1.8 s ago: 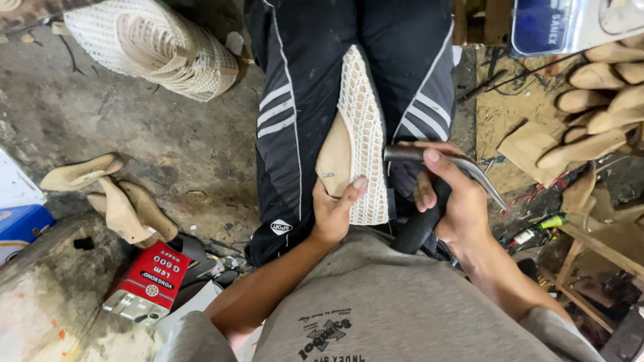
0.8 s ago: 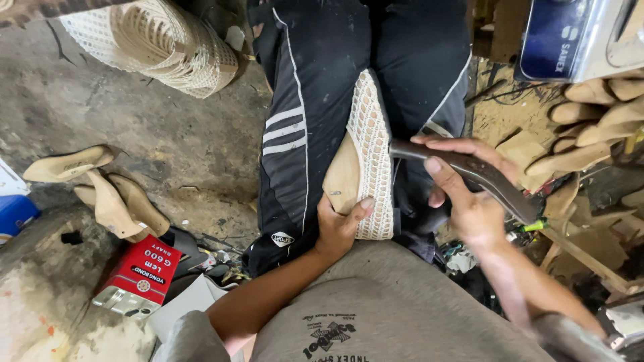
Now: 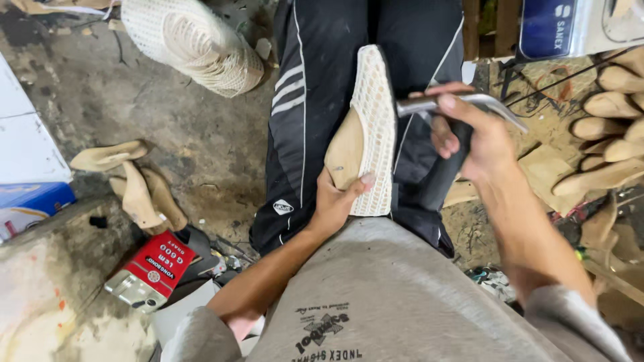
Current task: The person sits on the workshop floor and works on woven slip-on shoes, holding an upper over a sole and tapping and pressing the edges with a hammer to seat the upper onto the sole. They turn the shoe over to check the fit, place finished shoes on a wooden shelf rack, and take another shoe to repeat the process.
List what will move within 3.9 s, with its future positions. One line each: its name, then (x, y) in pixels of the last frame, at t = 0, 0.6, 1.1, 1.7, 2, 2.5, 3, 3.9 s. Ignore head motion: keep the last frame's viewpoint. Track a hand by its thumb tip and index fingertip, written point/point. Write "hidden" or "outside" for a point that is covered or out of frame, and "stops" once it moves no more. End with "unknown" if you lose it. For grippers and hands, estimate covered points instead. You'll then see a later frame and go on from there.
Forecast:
white woven shoe with black sole: (366, 136) (359, 156) (364, 149) (361, 155) (361, 157) (367, 150) (396, 123) (376, 65)
cobbler's hammer with black handle: (458, 131) (434, 170) (447, 139) (493, 91) (464, 96) (468, 121) (460, 125) (471, 140)
left hand: (367, 178)/(359, 157) (351, 49)/(392, 83) (355, 49)/(393, 85) (354, 59)/(390, 95) (352, 55)/(390, 92) (396, 139)/(381, 77) (417, 144)/(469, 51) (321, 51)/(327, 25)
right hand: (449, 103)/(434, 96) (430, 151)/(421, 140) (420, 130)/(416, 116) (451, 82)/(449, 59) (410, 97)/(405, 76) (450, 107)/(447, 93) (431, 115)/(433, 98) (444, 129)/(447, 107)

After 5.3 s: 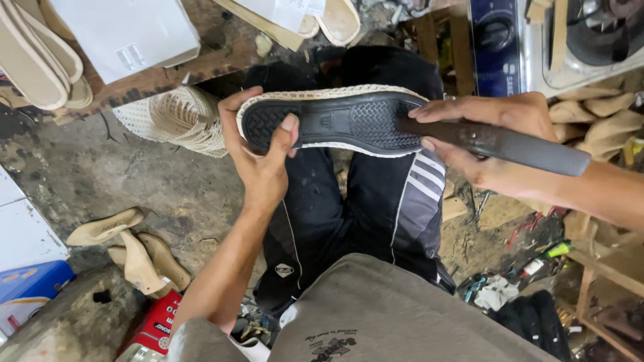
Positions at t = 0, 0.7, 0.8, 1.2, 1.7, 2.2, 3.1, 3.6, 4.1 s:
white woven shoe with black sole: (334, 122) (321, 122) (318, 120) (325, 101) (332, 92) (338, 93) (341, 89) (343, 85) (344, 81)
cobbler's hammer with black handle: (488, 143) (437, 156) (425, 122) (398, 74) (427, 143) (399, 136) (407, 156) (429, 199) (349, 142)
left hand: (292, 119)/(258, 93) (295, 118)/(259, 94) (291, 117)/(259, 94) (276, 95)/(249, 73) (279, 98)/(250, 77) (290, 95)/(264, 74) (239, 93)/(260, 70) (237, 94)/(259, 74) (230, 88)/(252, 67)
right hand: (434, 142)/(427, 117) (379, 137)/(362, 116) (360, 134)/(349, 110) (345, 113)/(352, 91) (429, 173)/(427, 152) (381, 168)/(380, 151) (375, 191)/(370, 178) (347, 192)/(351, 173) (345, 169)/(353, 157)

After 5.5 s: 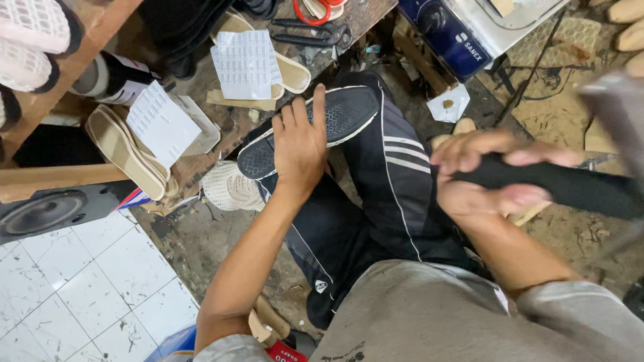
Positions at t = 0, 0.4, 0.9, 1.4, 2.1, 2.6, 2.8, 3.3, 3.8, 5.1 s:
white woven shoe with black sole: (314, 129) (315, 130) (312, 130) (312, 128) (312, 122) (313, 126) (367, 162) (340, 170) (330, 171) outside
cobbler's hammer with black handle: (589, 186) (579, 157) (387, 96) (436, 89) (378, 155) (426, 328) stops
left hand: (313, 134)/(316, 85) (314, 127)/(315, 85) (313, 127)/(312, 85) (313, 124)/(312, 82) (315, 117)/(311, 75) (346, 139)/(314, 69) (357, 172)/(319, 89) (283, 128)/(292, 119) (262, 136)/(275, 123) (291, 154)/(262, 136)
right hand: (495, 165)/(486, 133) (464, 157)/(457, 131) (400, 136)/(403, 138) (418, 135)/(414, 142) (373, 156)/(376, 142) (431, 200)/(436, 187) (401, 203)/(414, 157) (376, 203)/(372, 162) (362, 204)/(349, 164) (433, 61)/(439, 10)

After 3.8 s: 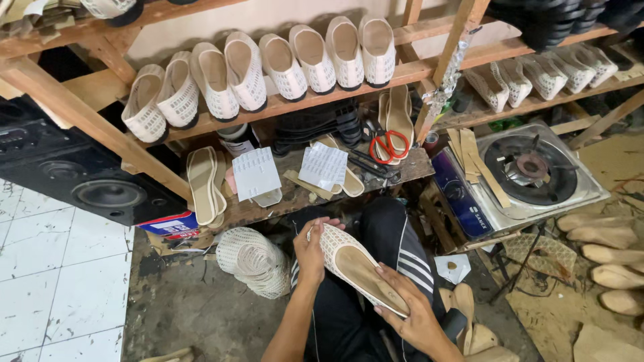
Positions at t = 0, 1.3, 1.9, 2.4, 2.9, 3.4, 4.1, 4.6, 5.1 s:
white woven shoe with black sole: (360, 268) (459, 175) (458, 162) (511, 68) (496, 58) (494, 58) (494, 58) hidden hidden
left hand: (319, 222)/(330, 218) (329, 247)/(315, 223) (328, 252)/(315, 228) (336, 250)/(324, 226) (338, 250)/(326, 227) (344, 237)/(331, 212) (340, 224)/(325, 206) stops
right hand: (376, 309)/(379, 268) (462, 218)/(469, 194) (463, 199)/(485, 180) (515, 79)/(538, 57) (513, 63)/(531, 50) (424, 221)/(425, 202) (382, 252)/(385, 220) stops

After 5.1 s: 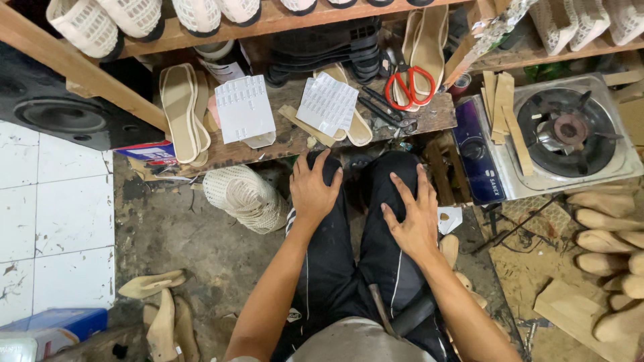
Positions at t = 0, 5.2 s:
left hand: (339, 171)/(326, 150) (345, 216)/(338, 185)
right hand: (384, 207)/(393, 175) (557, 48)/(597, 21)

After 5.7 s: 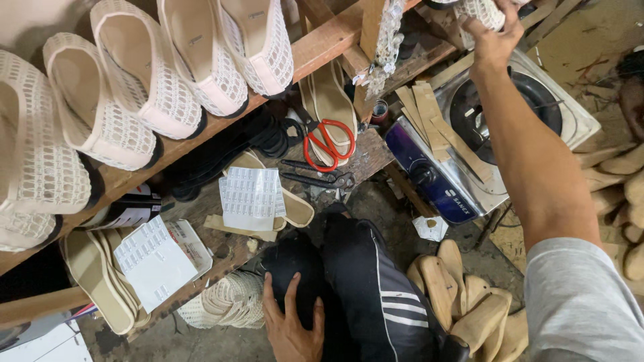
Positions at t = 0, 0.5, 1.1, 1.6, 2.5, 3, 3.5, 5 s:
cobbler's hammer with black handle: (455, 350) (455, 350) (455, 350) (455, 350) (449, 239) (384, 257) (404, 265) (434, 308)
white woven shoe without outsole: (479, 14) (501, 60) (331, 296) (338, 327) (339, 328) (337, 329) (340, 331) (336, 324)
left hand: (317, 301)/(294, 274) (313, 300)/(288, 275) (329, 284)/(308, 251) (308, 302)/(315, 279) (337, 306)/(324, 277) (335, 304)/(322, 274) (336, 308)/(322, 278) (324, 294)/(318, 275)
right hand: (464, 13)/outside (507, 95)/(542, 64) outside/(400, 342) outside (401, 338)/(403, 331) (373, 345)/(375, 332) (381, 349)/(387, 338) outside

